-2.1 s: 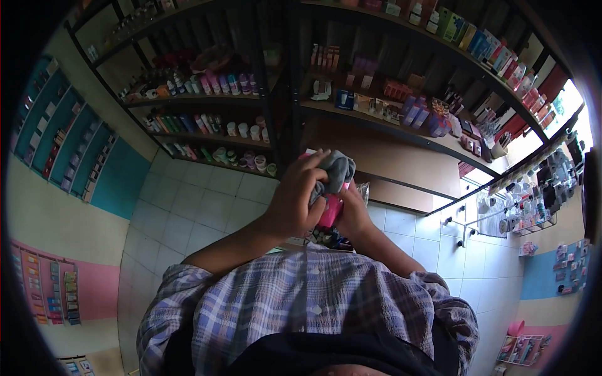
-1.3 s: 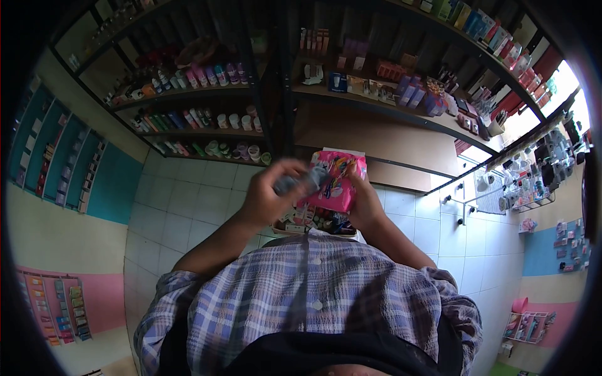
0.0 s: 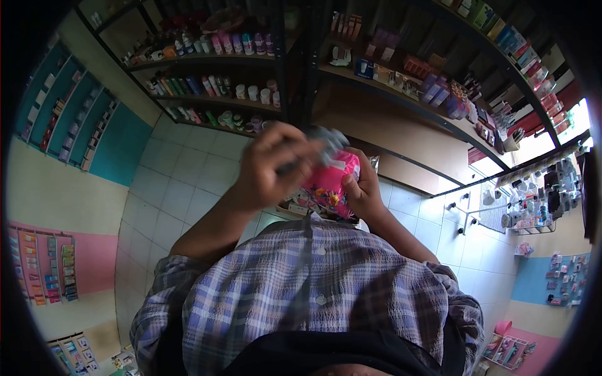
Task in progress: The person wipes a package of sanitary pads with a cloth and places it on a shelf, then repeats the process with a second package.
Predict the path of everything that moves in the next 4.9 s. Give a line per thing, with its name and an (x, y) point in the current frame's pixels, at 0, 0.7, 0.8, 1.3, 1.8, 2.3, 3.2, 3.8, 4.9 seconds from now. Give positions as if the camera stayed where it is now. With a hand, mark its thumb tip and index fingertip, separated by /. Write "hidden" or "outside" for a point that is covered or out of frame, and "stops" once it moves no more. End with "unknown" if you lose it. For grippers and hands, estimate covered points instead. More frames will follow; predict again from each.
gray cloth: (322, 148) (333, 153) (330, 159) (329, 147) (314, 154) (300, 173) (339, 209) (306, 186) (286, 183)
pink Protex sanitary pad package: (331, 182) (345, 179) (352, 165) (352, 175) (335, 187) (335, 165) (350, 167) (351, 172) (327, 205)
left hand: (310, 153)/(315, 142) (328, 166)/(333, 154) (329, 177)/(333, 166) (332, 156)/(333, 136) (317, 170)/(318, 148) (298, 166)/(304, 159) (332, 215)/(343, 199) (311, 183)/(317, 174) (284, 187)/(288, 179)
right hand: (340, 175)/(342, 154) (339, 199)/(352, 160) (347, 186)/(363, 154) (393, 161)/(345, 153) (365, 161)/(328, 161) (332, 185)/(328, 164) (380, 161)/(343, 151) (357, 190)/(362, 145) (354, 198)/(324, 198)

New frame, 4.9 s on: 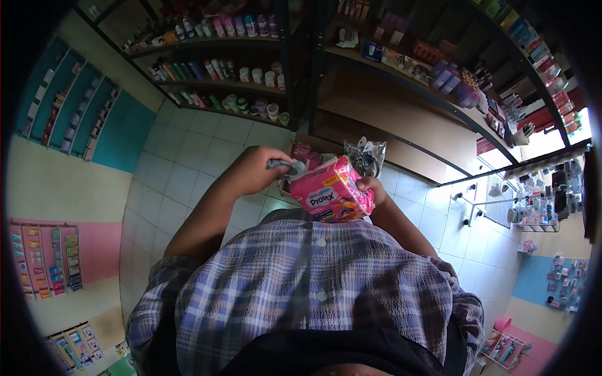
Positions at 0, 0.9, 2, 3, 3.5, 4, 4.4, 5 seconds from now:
gray cloth: (288, 167) (318, 143) (314, 194) (448, 128) (523, 178) (535, 132) hidden hidden
pink Protex sanitary pad package: (331, 191) (340, 166) (335, 145) (469, 106) (545, 177) (549, 129) hidden hidden
left hand: (286, 172)/(290, 163) (320, 162)/(321, 136) (320, 177)/(332, 176) (466, 144)/(458, 87) (536, 166)/(527, 163) (547, 138)/(533, 102) unknown
right hand: (360, 185)/(328, 184) (352, 148)/(327, 150) (341, 178)/(365, 123) (492, 129)/(485, 110) (563, 192)/(567, 164) (565, 131)/(560, 116) unknown

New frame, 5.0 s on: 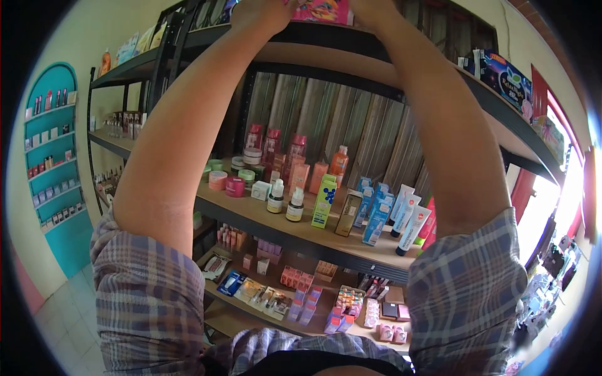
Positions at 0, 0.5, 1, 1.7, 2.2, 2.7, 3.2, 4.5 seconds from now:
gray cloth: hidden hidden hidden (272, 31) (276, 30) hidden hidden (207, 26)
left hand: (304, 2)/outside (295, 13)/(289, 12) (297, 14)/(284, 14) (285, 16)/(286, 16) (287, 14)/(288, 12) (249, 5)/(228, 3) (277, 16)/(237, 9) (275, 16)/(241, 7)
right hand: outside (327, 18)/(331, 12) (343, 19)/(350, 17) (345, 22)/(348, 23) (345, 21)/(344, 20) (378, 15)/(387, 15) (382, 18)/(401, 28) (377, 4)/(397, 30)

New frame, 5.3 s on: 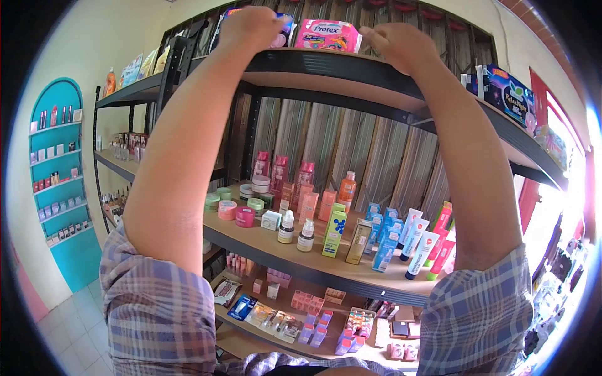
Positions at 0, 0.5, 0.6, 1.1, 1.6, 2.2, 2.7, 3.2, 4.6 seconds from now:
gray cloth: (188, 116) (172, 218) (212, 333) outside outside (145, 366) outside hidden outside
left hand: (290, 22)/(266, 28) (176, 235)/(141, 204) (206, 341)/(177, 327) outside (106, 369)/(107, 364) (142, 357)/(144, 359) outside outside outside
right hand: (366, 31)/(380, 38) (429, 348)/(438, 347) (424, 365)/(425, 367) outside outside outside outside outside outside

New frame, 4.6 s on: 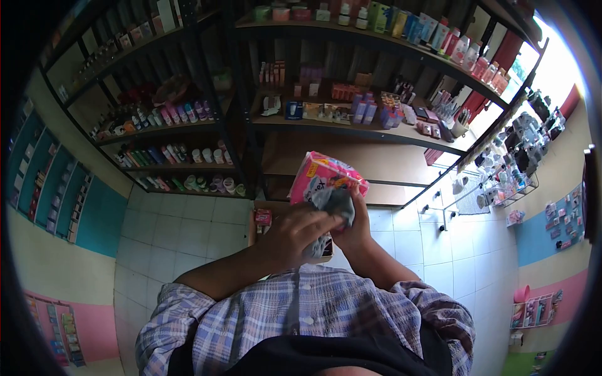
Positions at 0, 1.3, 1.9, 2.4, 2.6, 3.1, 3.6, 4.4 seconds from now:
gray cloth: (330, 212) (426, 171) (423, 143) (419, 135) (411, 158) (403, 156) (386, 154) (398, 137)
pink Protex sanitary pad package: (326, 181) (452, 204) (430, 162) (431, 149) (433, 147) (417, 152) (404, 160) (398, 166)
left hand: (326, 251)/(340, 221) (422, 183)/(435, 169) (414, 149)/(425, 143) (416, 153)/(425, 143) (405, 168)/(412, 159) (410, 137)/(410, 147) (401, 151)/(397, 148) (400, 147)/(404, 128)
right hand: (355, 186)/(330, 180) (447, 224)/(466, 195) (430, 176)/(435, 163) (428, 166)/(432, 149) (431, 164)/(438, 146) (416, 169)/(418, 155) (424, 172)/(430, 137) (409, 163)/(395, 163)

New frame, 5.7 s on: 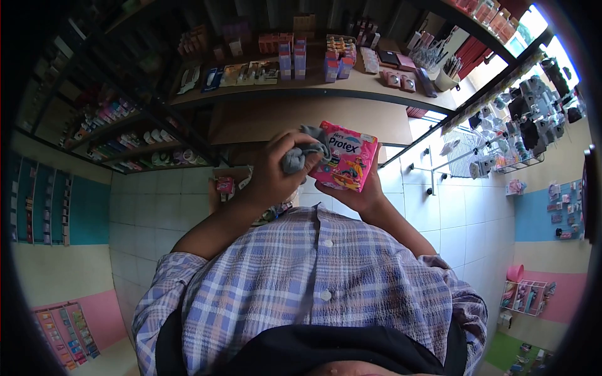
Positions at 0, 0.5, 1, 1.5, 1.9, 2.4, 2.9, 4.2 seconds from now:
gray cloth: (305, 150) (371, 163) (380, 153) (379, 129) (400, 140) (400, 128) (394, 129) (361, 115)
pink Protex sanitary pad package: (345, 157) (381, 152) (392, 142) (397, 132) (396, 125) (392, 130) (398, 127) (379, 149)
left hand: (318, 158)/(311, 136) (377, 158)/(379, 138) (390, 153)/(387, 139) (393, 128)/(386, 115) (411, 145)/(411, 128) (407, 129)/(408, 112) (404, 131)/(401, 118) (378, 130)/(375, 113)
right hand: (380, 146)/(330, 138) (417, 144)/(370, 134) (404, 150)/(392, 129) (430, 126)/(389, 120) (425, 128)/(389, 118) (406, 126)/(390, 120) (431, 120)/(394, 114) (385, 190)/(379, 127)

